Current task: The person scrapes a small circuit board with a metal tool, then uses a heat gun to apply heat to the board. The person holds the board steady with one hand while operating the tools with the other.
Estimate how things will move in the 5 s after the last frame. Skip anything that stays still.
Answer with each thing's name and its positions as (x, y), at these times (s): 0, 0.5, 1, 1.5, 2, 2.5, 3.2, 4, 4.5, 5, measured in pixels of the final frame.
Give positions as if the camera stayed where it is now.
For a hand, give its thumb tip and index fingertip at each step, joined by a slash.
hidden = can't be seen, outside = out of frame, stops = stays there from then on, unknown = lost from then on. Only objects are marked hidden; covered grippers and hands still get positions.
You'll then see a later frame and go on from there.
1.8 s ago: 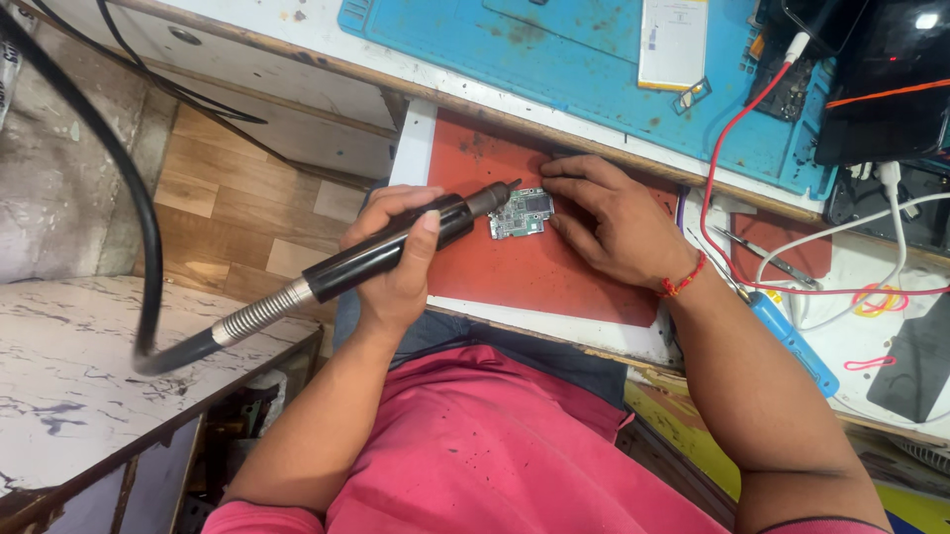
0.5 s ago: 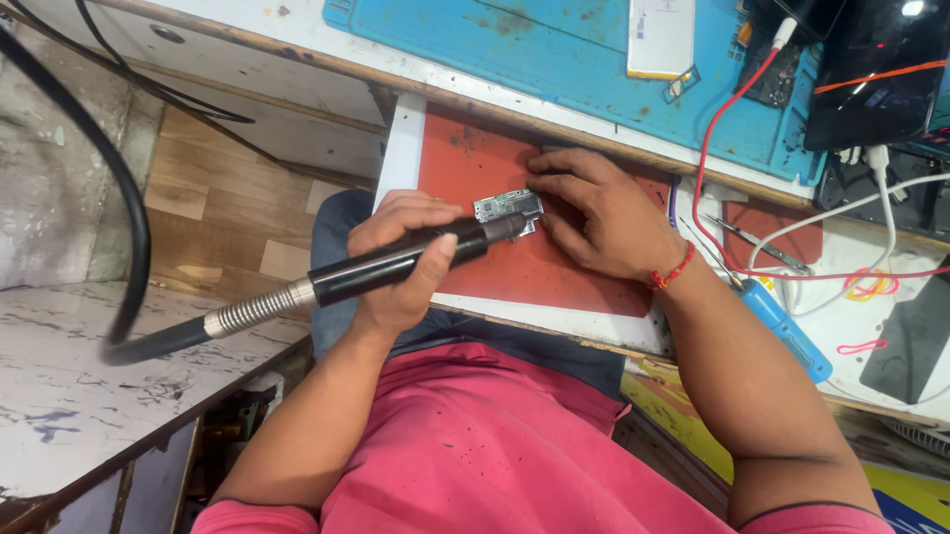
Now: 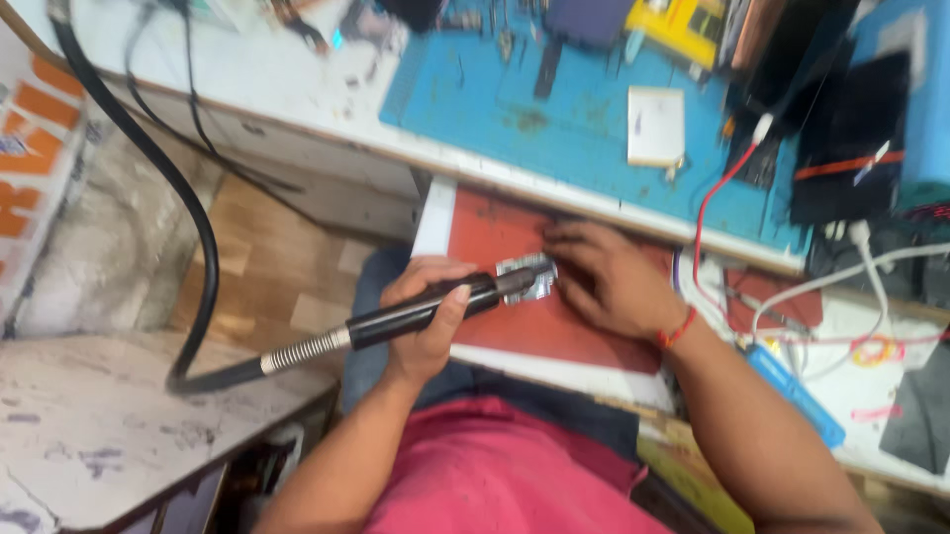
left hand: (465, 288)/(465, 271) (459, 276)/(460, 260) (464, 286)/(464, 273) (460, 284)/(458, 268) (442, 291)/(441, 270) (465, 305)/(461, 282) (459, 295)/(456, 272) (453, 287)/(450, 267) (456, 288)/(454, 268) (459, 293)/(459, 275)

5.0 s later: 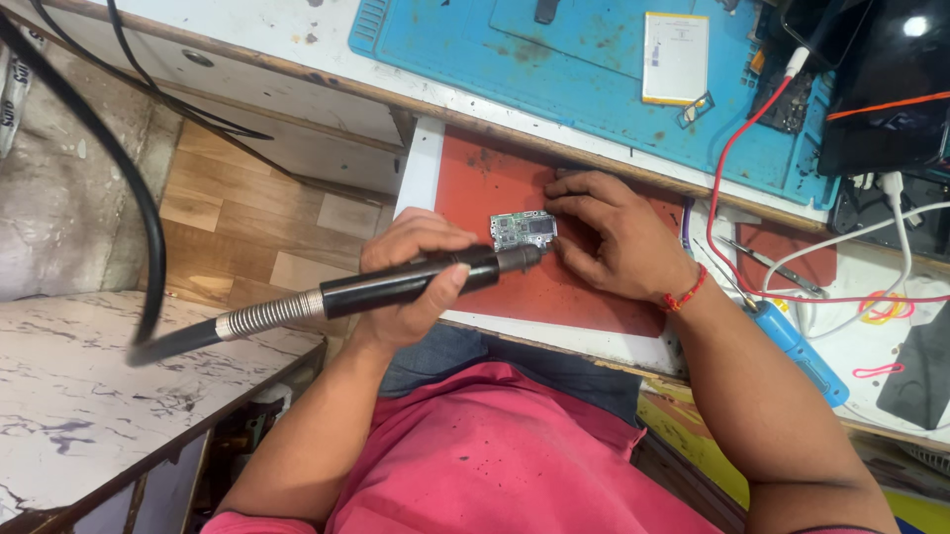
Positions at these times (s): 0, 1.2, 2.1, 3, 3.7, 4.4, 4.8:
left hand: (456, 258)/(455, 238) (459, 264)/(456, 246) (462, 262)/(454, 235) (461, 256)/(448, 229) (453, 262)/(440, 235) (450, 254)/(437, 229) (464, 268)/(451, 239)

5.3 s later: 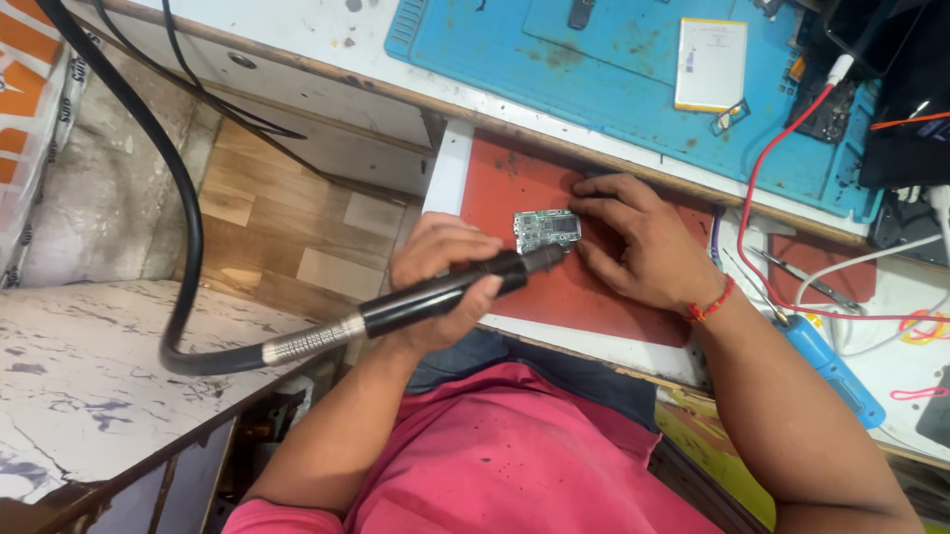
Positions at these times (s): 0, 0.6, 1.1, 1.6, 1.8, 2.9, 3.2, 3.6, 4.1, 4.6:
left hand: (490, 267)/(481, 240) (478, 250)/(471, 229) (482, 260)/(475, 238) (476, 255)/(472, 234) (477, 260)/(473, 236) (473, 256)/(469, 233) (480, 265)/(473, 241) (475, 256)/(468, 237) (471, 254)/(462, 230) (473, 250)/(464, 227)

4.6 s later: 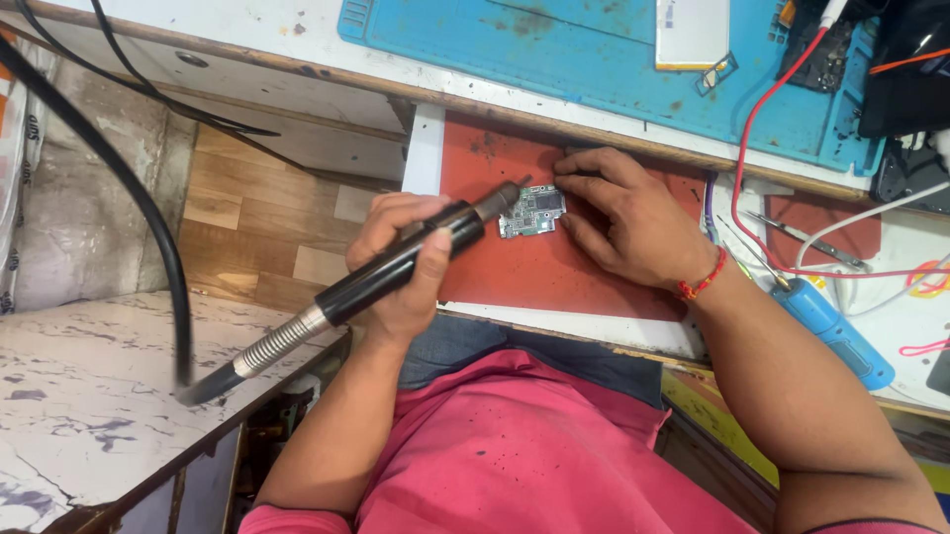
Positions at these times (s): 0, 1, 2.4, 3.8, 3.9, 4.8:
left hand: (457, 243)/(446, 219) (449, 241)/(441, 217) (454, 250)/(443, 228) (466, 260)/(457, 238) stops

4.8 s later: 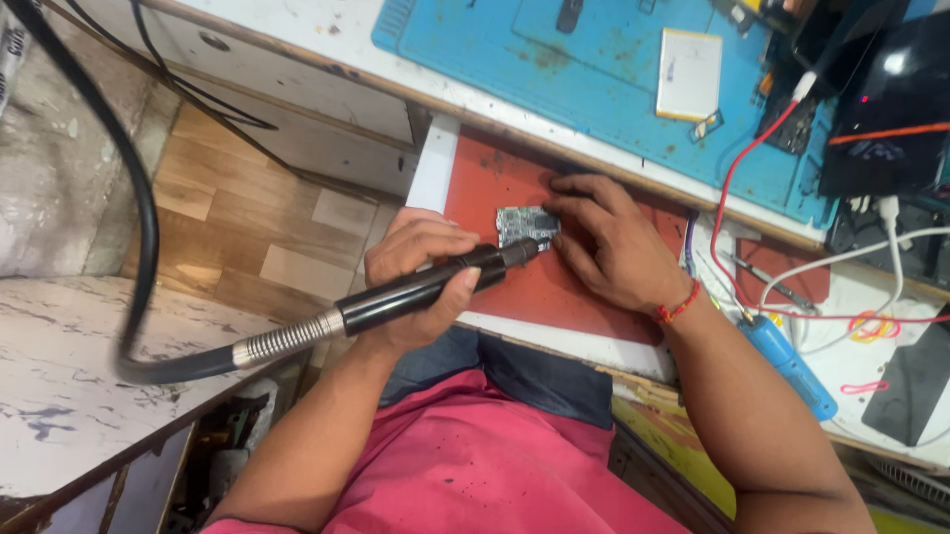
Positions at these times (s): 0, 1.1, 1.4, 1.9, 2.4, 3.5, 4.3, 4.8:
left hand: (468, 260)/(461, 238) (457, 253)/(450, 231) (463, 249)/(454, 224) (459, 251)/(454, 232) (455, 241)/(448, 219) (477, 268)/(466, 238) (469, 256)/(456, 234) (461, 246)/(448, 226)

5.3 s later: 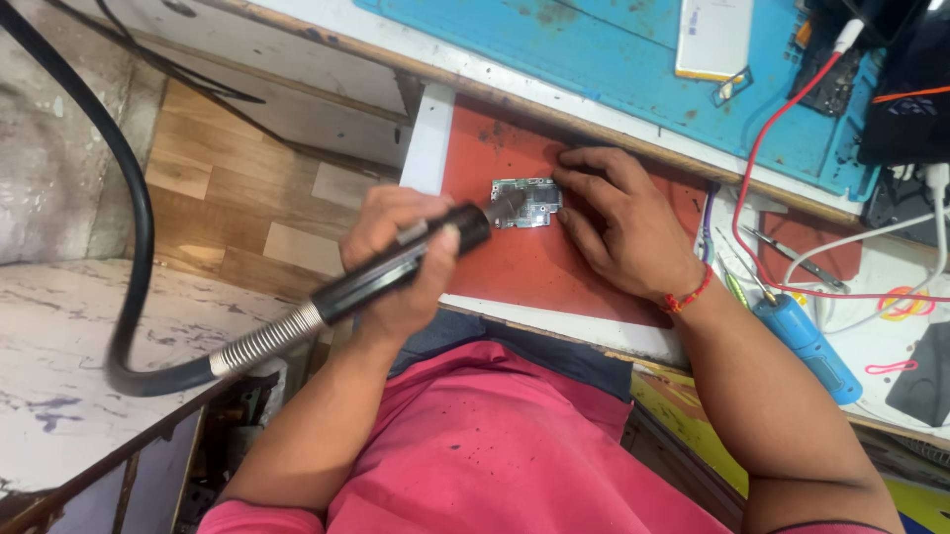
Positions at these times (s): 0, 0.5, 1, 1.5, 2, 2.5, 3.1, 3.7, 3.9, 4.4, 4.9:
left hand: (456, 235)/(442, 210) (458, 239)/(447, 215) (454, 239)/(445, 218) (457, 235)/(449, 211) (466, 246)/(457, 220) (473, 266)/(469, 239) (454, 233)/(442, 220) (454, 237)/(445, 219) (449, 227)/(441, 206) (450, 223)/(439, 199) (459, 232)/(445, 208)

